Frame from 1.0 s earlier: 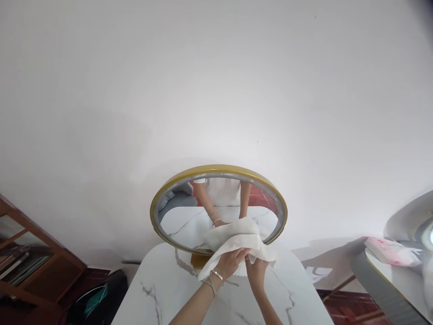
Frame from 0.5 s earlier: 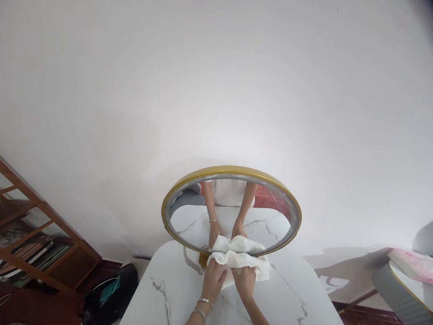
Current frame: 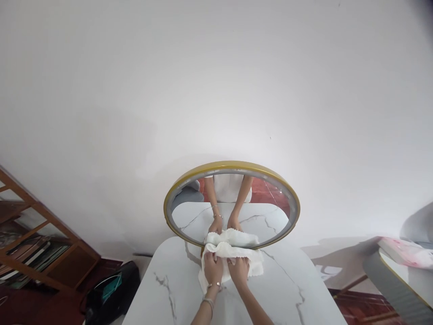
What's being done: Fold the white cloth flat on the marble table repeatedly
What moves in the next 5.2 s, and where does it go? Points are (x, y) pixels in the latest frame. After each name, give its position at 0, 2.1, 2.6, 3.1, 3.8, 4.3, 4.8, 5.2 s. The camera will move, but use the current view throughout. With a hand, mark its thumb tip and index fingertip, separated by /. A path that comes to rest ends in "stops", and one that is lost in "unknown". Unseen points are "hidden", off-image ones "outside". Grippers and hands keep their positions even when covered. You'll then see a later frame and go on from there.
white cloth: (231, 261) (212, 267) (215, 285) (282, 317) (298, 321) (293, 310) (291, 288) (298, 303)
left hand: (217, 256)/(216, 252) (189, 257)/(189, 249) (202, 269)/(202, 269) (244, 279)/(243, 273) (261, 287)/(271, 265) (277, 275)/(279, 262) (275, 256)/(273, 245) (291, 308)/(294, 291)

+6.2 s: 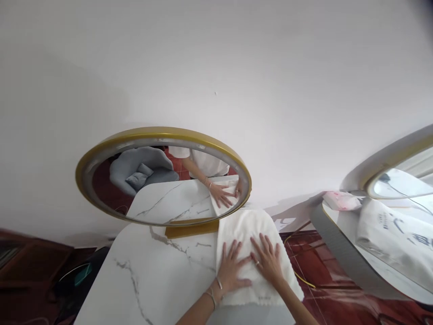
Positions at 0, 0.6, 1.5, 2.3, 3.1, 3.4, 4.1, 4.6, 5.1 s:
white cloth: (252, 256) (245, 266) (195, 288) (196, 288) (135, 286) (135, 266) (128, 302) (178, 283) (192, 278)
left hand: (252, 291)/(252, 261) (247, 321)/(244, 279) outside/(188, 294) outside/(193, 302) (115, 311)/(115, 292) (122, 284)/(124, 265) outside/(117, 315) (165, 321)/(168, 296) (177, 266)/(180, 259)
right hand: (253, 257)/(251, 241) (243, 253)/(246, 238) (186, 261)/(190, 245) (196, 258)/(200, 243) (143, 259)/(148, 241) (145, 240)/(149, 226) (111, 301)/(113, 273) (170, 271)/(177, 255) (210, 278)/(214, 267)

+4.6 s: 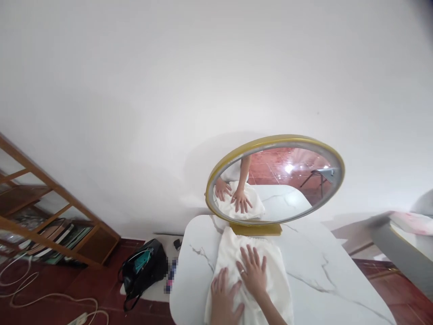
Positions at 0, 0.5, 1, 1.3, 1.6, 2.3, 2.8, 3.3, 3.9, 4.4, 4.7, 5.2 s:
white cloth: (248, 275) (262, 273) (225, 269) (227, 263) (226, 259) (225, 207) (239, 193) (259, 171) (306, 168) (301, 189) (276, 181) (304, 184)
left hand: (242, 308)/(240, 285) (245, 259)/(245, 253) (208, 253)/(209, 248) (211, 246)/(208, 239) (209, 242)/(209, 242) (207, 203)/(202, 195) (210, 189)/(204, 180) (223, 167)/(216, 158) (322, 151)/(326, 137) unknown
right hand: (239, 262)/(241, 249) (283, 275)/(282, 267) (241, 254)/(239, 244) (244, 253)/(248, 244) (245, 246)/(241, 241) (235, 207)/(241, 198) (227, 188)/(225, 177) (244, 167)/(240, 154) (328, 162)/(341, 151) (314, 182)/(330, 174) (278, 179)/(276, 165) (304, 182)/(316, 170)

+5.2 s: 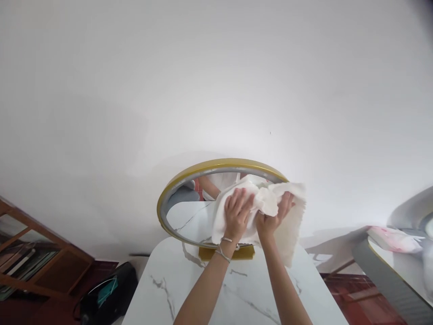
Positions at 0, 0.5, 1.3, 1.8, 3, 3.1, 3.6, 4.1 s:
white cloth: (260, 210) (244, 251) (228, 247) (207, 229) (224, 262) (230, 261) (243, 262) outside
left hand: (248, 208)/(253, 196) (249, 249)/(261, 245) (218, 244)/(222, 233) (187, 229)/(182, 216) (221, 257)/(220, 251) (230, 257)/(229, 250) (243, 263)/(243, 259) (293, 320)/(295, 318)
right hand: (263, 207)/(272, 195) (257, 246)/(262, 241) (233, 239)/(236, 236) (214, 225)/(209, 217) (236, 260)/(233, 252) (245, 260)/(242, 252) (259, 266)/(256, 257) outside

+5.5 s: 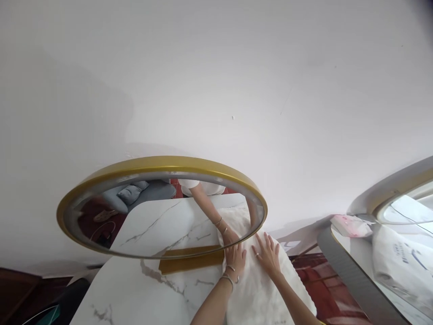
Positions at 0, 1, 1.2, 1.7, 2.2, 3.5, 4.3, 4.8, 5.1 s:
white cloth: (260, 280) (271, 321) (270, 317) (264, 290) (261, 310) outside outside outside outside
left hand: (244, 252)/(241, 241) outside/(256, 289) outside/(257, 282) (258, 322)/(254, 282) outside/(249, 322) outside outside outside outside
right hand: (254, 246)/(256, 235) outside outside/(269, 316) (264, 264)/(267, 251) (258, 283)/(264, 266) (219, 298)/(223, 279) outside/(139, 309) outside (126, 301)/(128, 288)

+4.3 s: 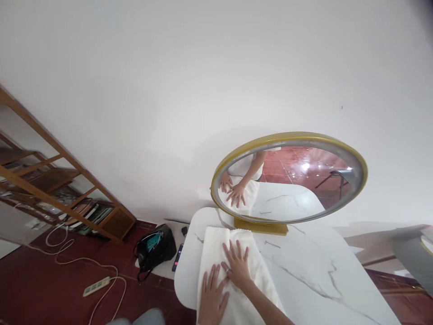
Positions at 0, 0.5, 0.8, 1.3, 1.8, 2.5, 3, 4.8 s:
white cloth: (233, 274) (213, 272) (211, 252) (211, 233) (211, 260) (254, 254) (249, 246) (264, 168)
left hand: (224, 291)/(229, 276) (201, 290)/(208, 279) (198, 259)/(204, 249) (203, 232)/(205, 224) (201, 278)/(203, 262) (238, 248)/(237, 242) (232, 241)/(232, 238) (243, 157)/(236, 146)
right hand: (224, 261)/(223, 245) (215, 266)/(211, 253) (212, 238)/(210, 231) (214, 219)/(213, 213) (213, 255)/(209, 250) (262, 249)/(262, 246) (266, 247)/(261, 241) (252, 168)/(256, 153)

